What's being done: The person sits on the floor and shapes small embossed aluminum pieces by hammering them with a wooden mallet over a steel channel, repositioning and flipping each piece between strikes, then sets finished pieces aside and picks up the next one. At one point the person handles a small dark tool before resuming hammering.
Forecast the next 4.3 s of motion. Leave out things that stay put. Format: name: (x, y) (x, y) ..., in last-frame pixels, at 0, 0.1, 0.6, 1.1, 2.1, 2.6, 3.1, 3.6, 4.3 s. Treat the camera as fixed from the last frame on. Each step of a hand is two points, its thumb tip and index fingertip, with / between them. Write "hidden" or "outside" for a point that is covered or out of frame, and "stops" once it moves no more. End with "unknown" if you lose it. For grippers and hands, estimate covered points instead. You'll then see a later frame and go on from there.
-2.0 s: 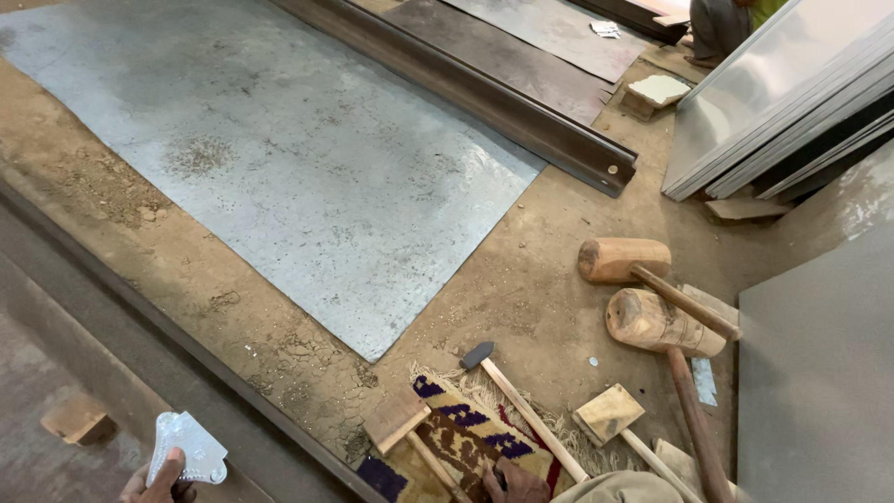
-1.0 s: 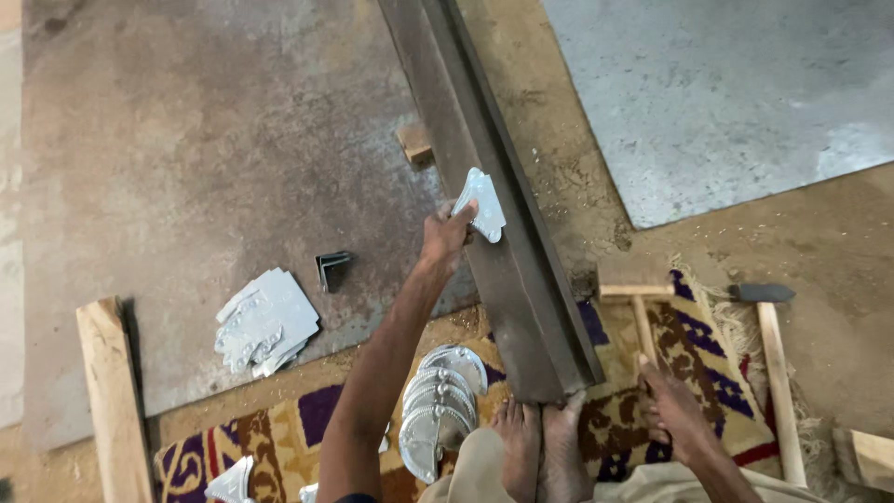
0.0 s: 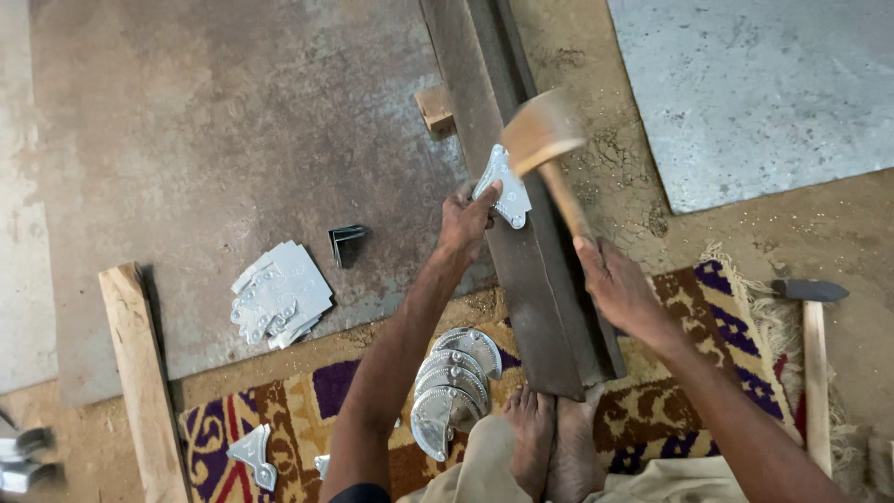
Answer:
wooden mallet with rectangular head: (545, 144) (587, 125) (614, 136) (653, 138) (613, 201) (682, 314) (678, 316) (678, 316) (644, 235)
embossed aluminum corner piece: (504, 187) (503, 187) (508, 180) (510, 181) (512, 191) (556, 247) (547, 267) (495, 200) (507, 187)
left hand: (498, 185)/(498, 187) (496, 190)/(495, 188) (501, 182)/(501, 183) (503, 182)/(501, 183) (506, 187)/(506, 193) (542, 256)/(541, 253) (522, 258)/(532, 273) (488, 196)/(494, 201) (496, 183)/(499, 186)
right hand: (593, 233)/(588, 258) (607, 234)/(598, 266) (639, 269)/(626, 281) (646, 267)/(634, 267) (644, 307)/(636, 327) (683, 339)/(667, 337) (563, 277)/(557, 271) (669, 372)/(701, 374) (657, 344)/(643, 367)

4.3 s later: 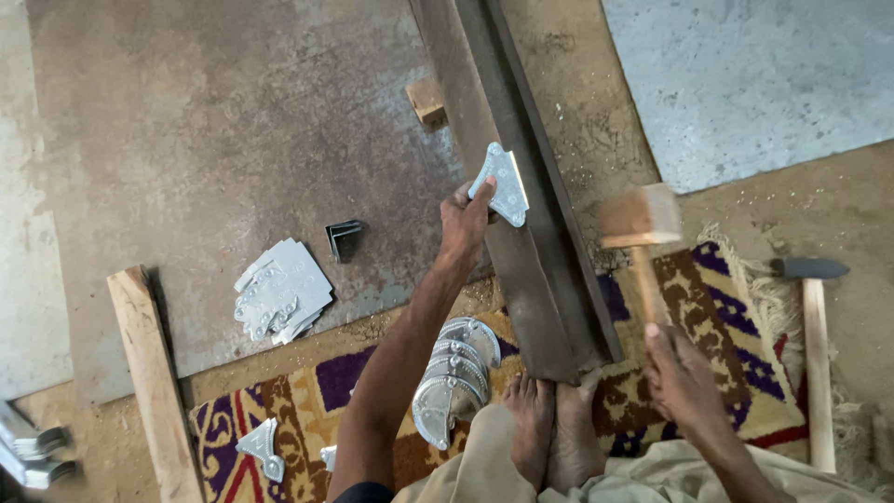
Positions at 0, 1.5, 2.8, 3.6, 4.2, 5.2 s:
wooden mallet with rectangular head: (638, 226) (558, 167) (696, 312) (550, 186) (540, 154) (696, 344)
embossed aluminum corner piece: (501, 184) (500, 184) (516, 213) (496, 192) (498, 197) (567, 266)
left hand: (491, 181)/(495, 183) (492, 184)/(499, 190) (512, 241)/(487, 198) (497, 192)/(493, 195) (500, 195)/(494, 196) (558, 282)/(547, 239)
right hand: (653, 334)/(640, 356) (610, 276)/(605, 275) (690, 420)/(694, 443) (598, 293)/(594, 325) (589, 254)/(589, 253) (591, 364)/(644, 296)

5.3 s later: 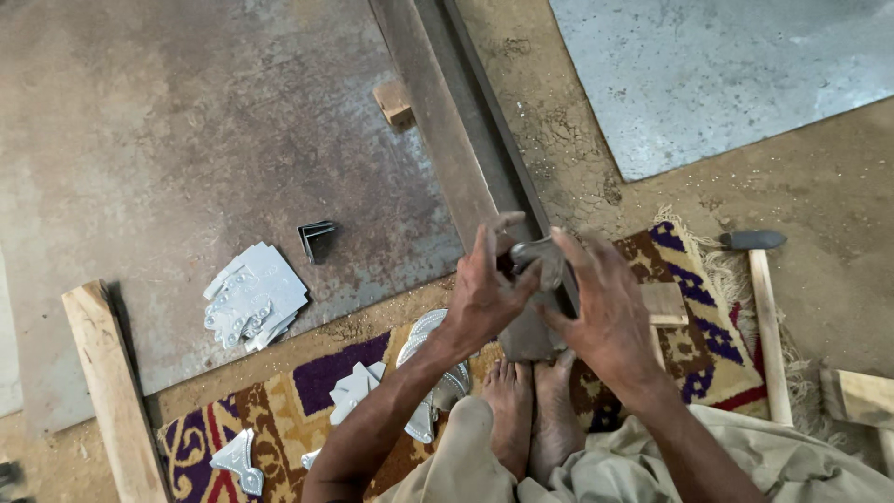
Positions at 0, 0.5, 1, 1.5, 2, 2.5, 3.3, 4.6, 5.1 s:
wooden mallet with rectangular head: (662, 307) (662, 307) (662, 307) (662, 307) (662, 307) (662, 307) (595, 194) (489, 83) (548, 50)
embossed aluminum corner piece: (538, 260) (533, 275) (541, 277) (531, 280) (533, 273) (506, 219) (481, 155) stops
embossed aluminum corner piece: hidden hidden hidden (486, 274) (393, 235) (396, 202) stops
left hand: (542, 266)/(523, 220) (536, 291)/(530, 253) (531, 303)/(531, 245) (511, 286)/(503, 240) (377, 253)/(354, 242) (472, 222)/(479, 219) (452, 161)/(454, 168) (455, 156)/(457, 162) (458, 154)/(459, 161)
right hand: (536, 311)/(560, 238) (520, 320)/(538, 247) (531, 328)/(529, 260) (519, 321)/(535, 259) (524, 307)/(562, 229) (560, 309)/(600, 243) (616, 290)/(610, 297) (536, 188)/(535, 196) (597, 201)/(583, 234)

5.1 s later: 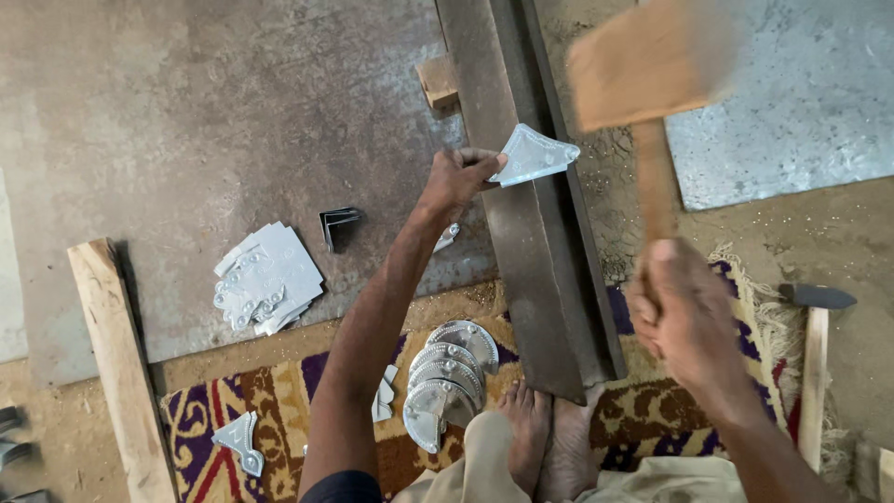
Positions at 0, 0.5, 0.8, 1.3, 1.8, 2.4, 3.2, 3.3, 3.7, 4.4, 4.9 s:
wooden mallet with rectangular head: (650, 77) (690, 79) (580, 132) (686, 49) (611, 156) (639, 145) (619, 91) (761, 42) (770, 107) (663, 195) (694, 233)
embossed aluminum corner piece: (532, 155) (534, 157) (527, 156) (536, 158) (530, 158) (535, 164) (537, 166) (538, 167) (540, 168) (549, 204) (542, 204)
left hand: (503, 158)/(502, 164) (500, 159)/(502, 164) (501, 158)/(500, 163) (505, 160)/(506, 165) (509, 157)/(505, 170) (517, 165)/(504, 172) (517, 170)/(508, 181) (516, 172)/(498, 192) (520, 172)/(515, 185) (534, 207)/(515, 189) (543, 232)/(540, 183)
right hand: (670, 261)/(642, 289) (670, 261)/(647, 295) (615, 263)/(603, 259) (654, 227)/(626, 248) (628, 272)/(619, 303) (643, 256)/(629, 294) (632, 225)/(620, 230) (692, 216)/(655, 251) (695, 274)/(661, 291) (660, 318)/(653, 323) (669, 347)/(660, 364)

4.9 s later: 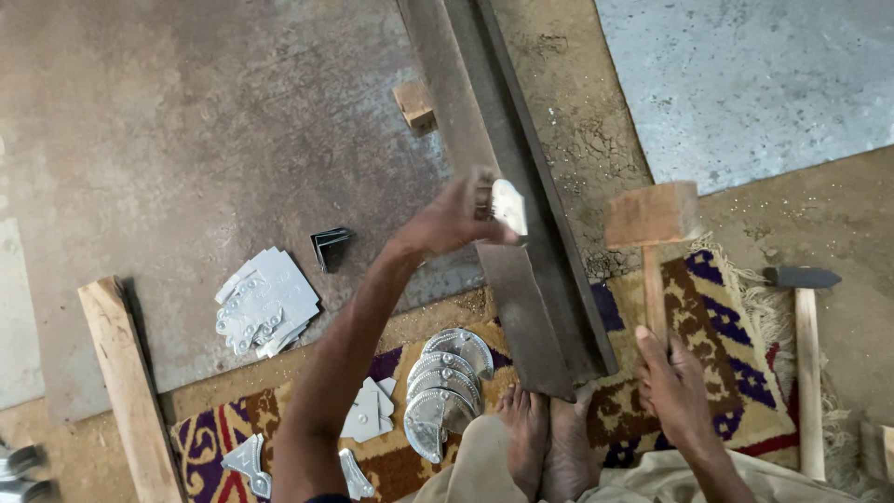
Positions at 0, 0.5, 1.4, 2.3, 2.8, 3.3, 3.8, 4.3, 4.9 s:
wooden mallet with rectangular head: (651, 224) (657, 193) (713, 137) (656, 259) (667, 282) (667, 282) (668, 276) (608, 194) (541, 136)
embossed aluminum corner piece: (507, 208) (503, 193) (506, 192) (450, 172) (394, 191) stops
embossed aluminum corner piece: (395, 249) (395, 249) (395, 249) (395, 249) (395, 249) (410, 258) (494, 205) (490, 197) (487, 198)
left hand: (509, 234)/(504, 188) (491, 198)/(486, 203) (497, 204)/(495, 210) (442, 193)/(436, 180) (420, 255)/(385, 226) (418, 257)/(399, 244) (479, 193)/(481, 195) stops
right hand: (643, 336)/(637, 354) (659, 325)/(639, 350) (654, 268)/(623, 294) (651, 354)/(645, 368) (649, 371)/(660, 391) (648, 374)/(654, 391) (681, 363)/(676, 391) (617, 314)/(609, 326) (576, 264)/(580, 272)

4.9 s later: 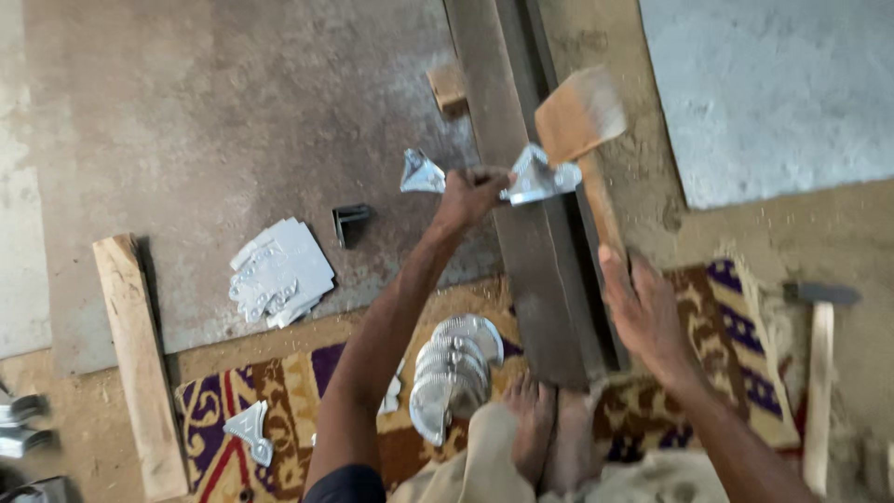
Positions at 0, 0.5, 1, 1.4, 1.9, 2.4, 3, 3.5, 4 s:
wooden mallet with rectangular head: (581, 126) (865, 81) (678, 145) (612, 123) (584, 120) (812, 82) (662, 142) (587, 125) (797, 108)
embossed aluminum corner piece: (538, 176) (547, 178) (545, 178) (541, 176) (542, 174) (553, 174) (562, 166) (560, 172) (558, 175)
right hand: (604, 256)/(604, 265) (750, 315)/(702, 321) (638, 282)/(629, 282) (618, 260)/(623, 260) (615, 253)/(613, 247) (746, 279)/(695, 299) (646, 260)/(623, 292) (609, 236)/(604, 271) (710, 268)/(664, 291)

